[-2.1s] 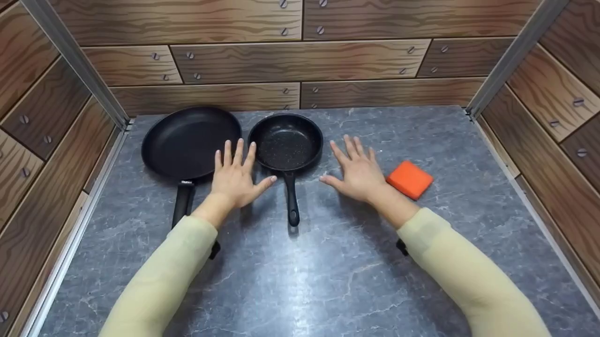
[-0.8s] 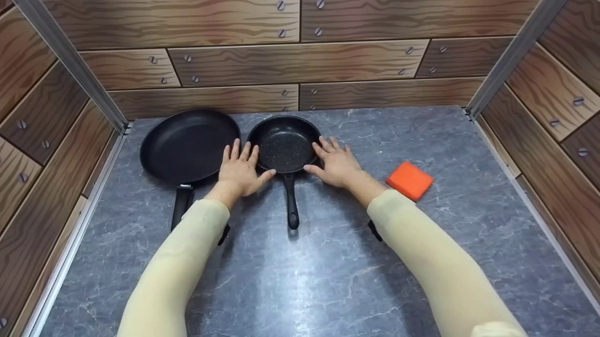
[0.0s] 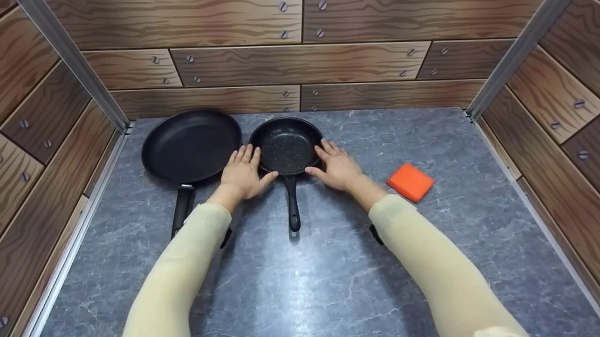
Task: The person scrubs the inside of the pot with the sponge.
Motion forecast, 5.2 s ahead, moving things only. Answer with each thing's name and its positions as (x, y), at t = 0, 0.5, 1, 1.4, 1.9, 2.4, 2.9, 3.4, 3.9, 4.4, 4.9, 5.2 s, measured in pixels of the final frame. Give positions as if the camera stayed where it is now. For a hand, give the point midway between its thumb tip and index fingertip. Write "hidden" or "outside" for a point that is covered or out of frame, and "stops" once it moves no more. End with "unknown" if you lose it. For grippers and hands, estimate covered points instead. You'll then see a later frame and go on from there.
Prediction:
small black speckled frying pan: (287, 154) (290, 157) (294, 163) (297, 169) (301, 175) (304, 181) (307, 186) stops
left hand: (277, 165) (280, 169) (284, 175) unknown
right hand: (320, 162) (324, 167) (329, 173) (332, 178) (336, 184) (339, 191) (342, 197) (343, 199) unknown

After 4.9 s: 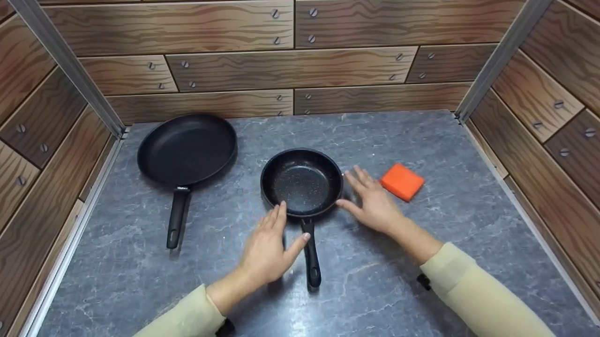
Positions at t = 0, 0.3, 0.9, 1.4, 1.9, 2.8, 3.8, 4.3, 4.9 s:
orange sponge: (402, 182) (402, 182) (402, 182) (400, 182) (401, 182) (368, 174) (340, 181) (332, 188) (317, 199)
left hand: (304, 220) (307, 225) (313, 230) stops
right hand: (350, 191) (374, 179) (399, 180) (404, 187) (406, 188) (375, 185) (348, 190) (339, 196) (326, 206)

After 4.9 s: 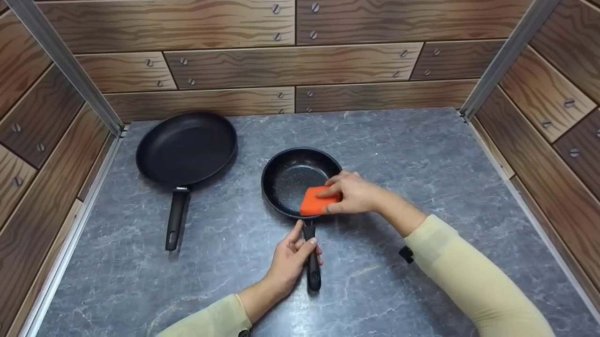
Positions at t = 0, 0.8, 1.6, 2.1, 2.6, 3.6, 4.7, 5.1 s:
orange sponge: (319, 200) (308, 204) (290, 205) (282, 201) (278, 195) (278, 176) stops
right hand: (328, 207) (318, 210) (301, 210) (294, 207) (288, 202) (286, 184) stops

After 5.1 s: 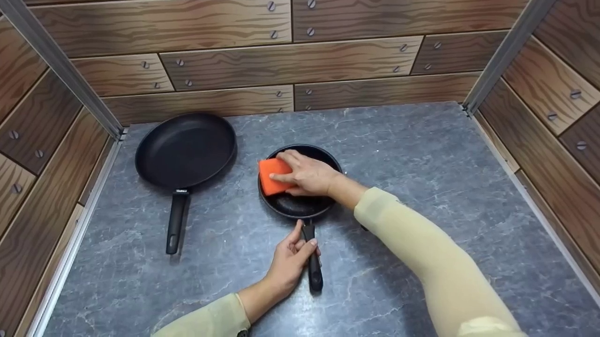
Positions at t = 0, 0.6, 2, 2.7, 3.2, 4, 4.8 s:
orange sponge: (277, 176) (276, 175) (285, 165) (297, 160) (304, 157) (314, 155) (319, 155)
right hand: (287, 189) (288, 187) (296, 179) (305, 173) (312, 170) (324, 168) (334, 169)

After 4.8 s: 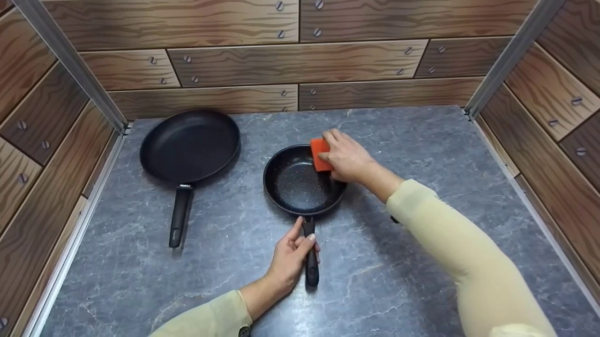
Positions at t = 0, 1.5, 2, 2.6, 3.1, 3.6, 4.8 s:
orange sponge: (322, 154) (330, 161) (332, 166) (334, 170) (334, 173) (335, 177) (333, 186)
right hand: (336, 169) (341, 175) (342, 179) (341, 183) (341, 185) (341, 188) (339, 196)

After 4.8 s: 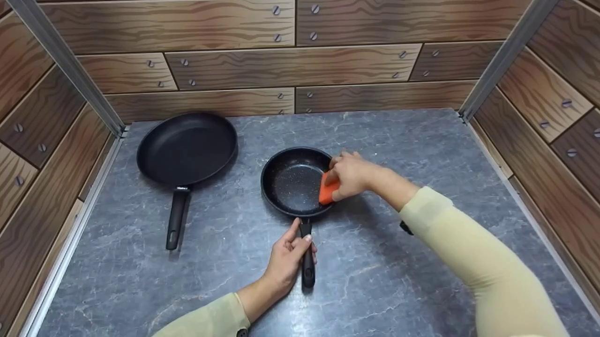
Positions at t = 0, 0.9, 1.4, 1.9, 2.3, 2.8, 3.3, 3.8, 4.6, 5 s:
orange sponge: (330, 187) (323, 196) (318, 198) (311, 200) (305, 201) (296, 197) (290, 193) (285, 187) (288, 180) (292, 177)
right hand: (336, 197) (331, 203) (326, 206) (318, 207) (313, 207) (303, 205) (298, 201) (291, 196) (294, 190) (299, 186)

